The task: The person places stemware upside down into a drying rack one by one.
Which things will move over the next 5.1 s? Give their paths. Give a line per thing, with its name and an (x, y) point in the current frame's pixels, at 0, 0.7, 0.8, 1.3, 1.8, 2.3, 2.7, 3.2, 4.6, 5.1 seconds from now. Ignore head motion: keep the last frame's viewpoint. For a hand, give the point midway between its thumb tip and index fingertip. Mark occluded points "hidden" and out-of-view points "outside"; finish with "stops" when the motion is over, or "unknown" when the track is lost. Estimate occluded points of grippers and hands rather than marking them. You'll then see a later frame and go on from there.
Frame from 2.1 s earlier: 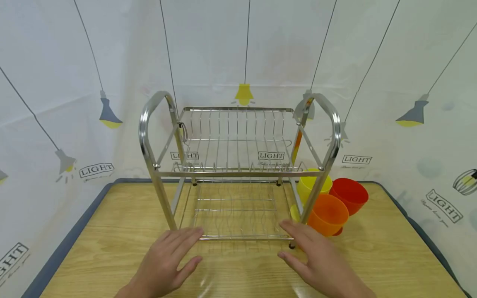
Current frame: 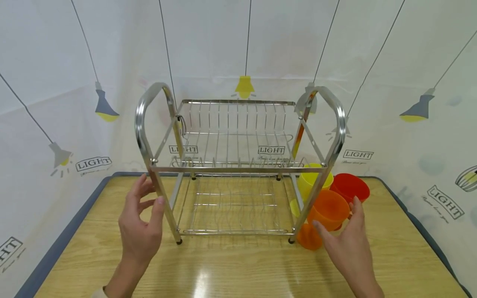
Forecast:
orange plastic goblet: (326, 215) (325, 215) (326, 215) (326, 215) (330, 215) (334, 218) (328, 222) (310, 222) (262, 221) (261, 219)
right hand: (331, 206) (327, 208) (325, 208) (325, 207) (329, 207) (333, 210) (325, 213) (310, 211) (263, 212) (263, 210)

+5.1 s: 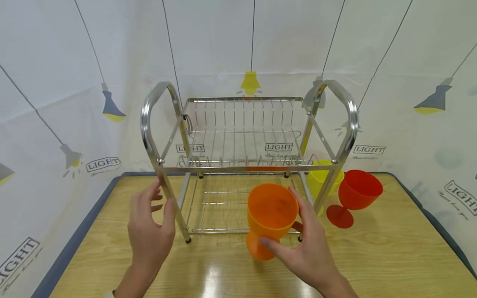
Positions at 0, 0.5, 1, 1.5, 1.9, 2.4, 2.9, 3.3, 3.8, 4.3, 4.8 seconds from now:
orange plastic goblet: (271, 219) (270, 217) (268, 221) (261, 224) (257, 222) (254, 225) (250, 226) (250, 227) (250, 226) (251, 225) (253, 220)
left hand: (171, 187) (188, 194) (217, 196) (228, 202) (236, 207) (240, 211) (241, 215) (242, 216) (241, 219) (244, 220) (246, 221)
right hand: (272, 209) (271, 211) (269, 219) (264, 221) (264, 225) (261, 230) (262, 235) (272, 244) (262, 240) (259, 230) (257, 225)

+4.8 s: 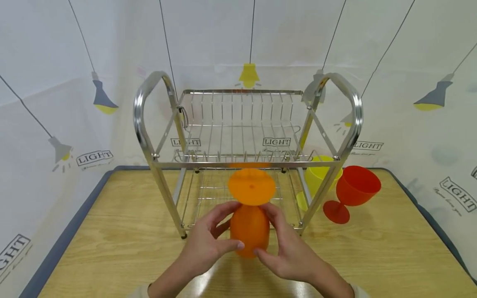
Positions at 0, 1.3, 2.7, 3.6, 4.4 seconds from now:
orange plastic goblet: (250, 217) (255, 219) (307, 179) (324, 123) (299, 103)
left hand: (243, 218) (246, 220) (175, 190) (167, 180) (175, 185)
right hand: (255, 222) (257, 225) (303, 187) (317, 135) (293, 107)

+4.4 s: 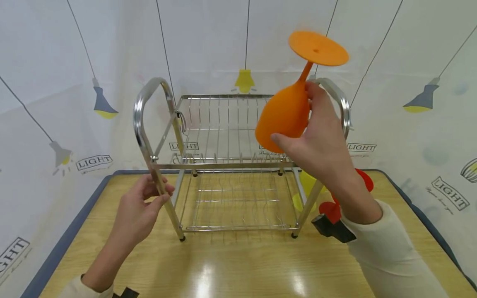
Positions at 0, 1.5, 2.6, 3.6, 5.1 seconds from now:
orange plastic goblet: (291, 106) (281, 116) stops
right hand: (285, 110) (281, 121) (288, 119) (313, 153) (338, 181)

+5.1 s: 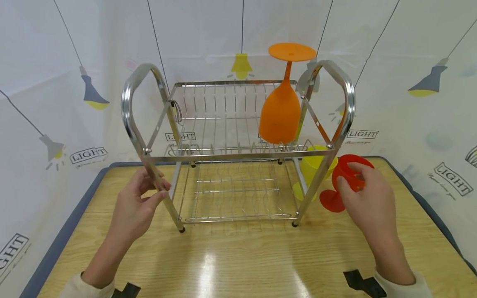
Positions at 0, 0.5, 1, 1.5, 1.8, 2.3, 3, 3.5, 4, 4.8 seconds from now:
red plastic goblet: (345, 179) (345, 179) (345, 179) (349, 180) (350, 180) (348, 181) (342, 192) (328, 203) (302, 209) (270, 213)
right hand: (340, 170) (350, 173) (358, 172) (350, 174) (350, 173) (350, 173) (349, 181) (340, 189) (314, 193) (273, 203)

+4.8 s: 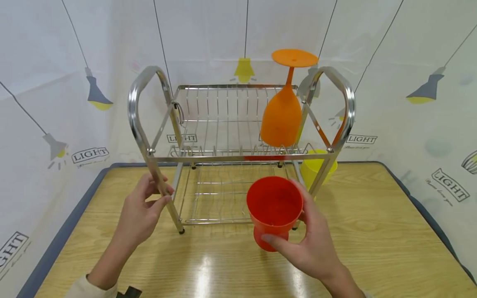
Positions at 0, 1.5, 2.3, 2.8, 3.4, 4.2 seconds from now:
red plastic goblet: (274, 211) (260, 213) (250, 220) (243, 216) (244, 211) (248, 211)
left hand: (174, 186) (185, 191) (233, 200) (237, 203) (238, 206) (244, 213)
right hand: (274, 205) (259, 209) (255, 222) (255, 228) (257, 229) (251, 211)

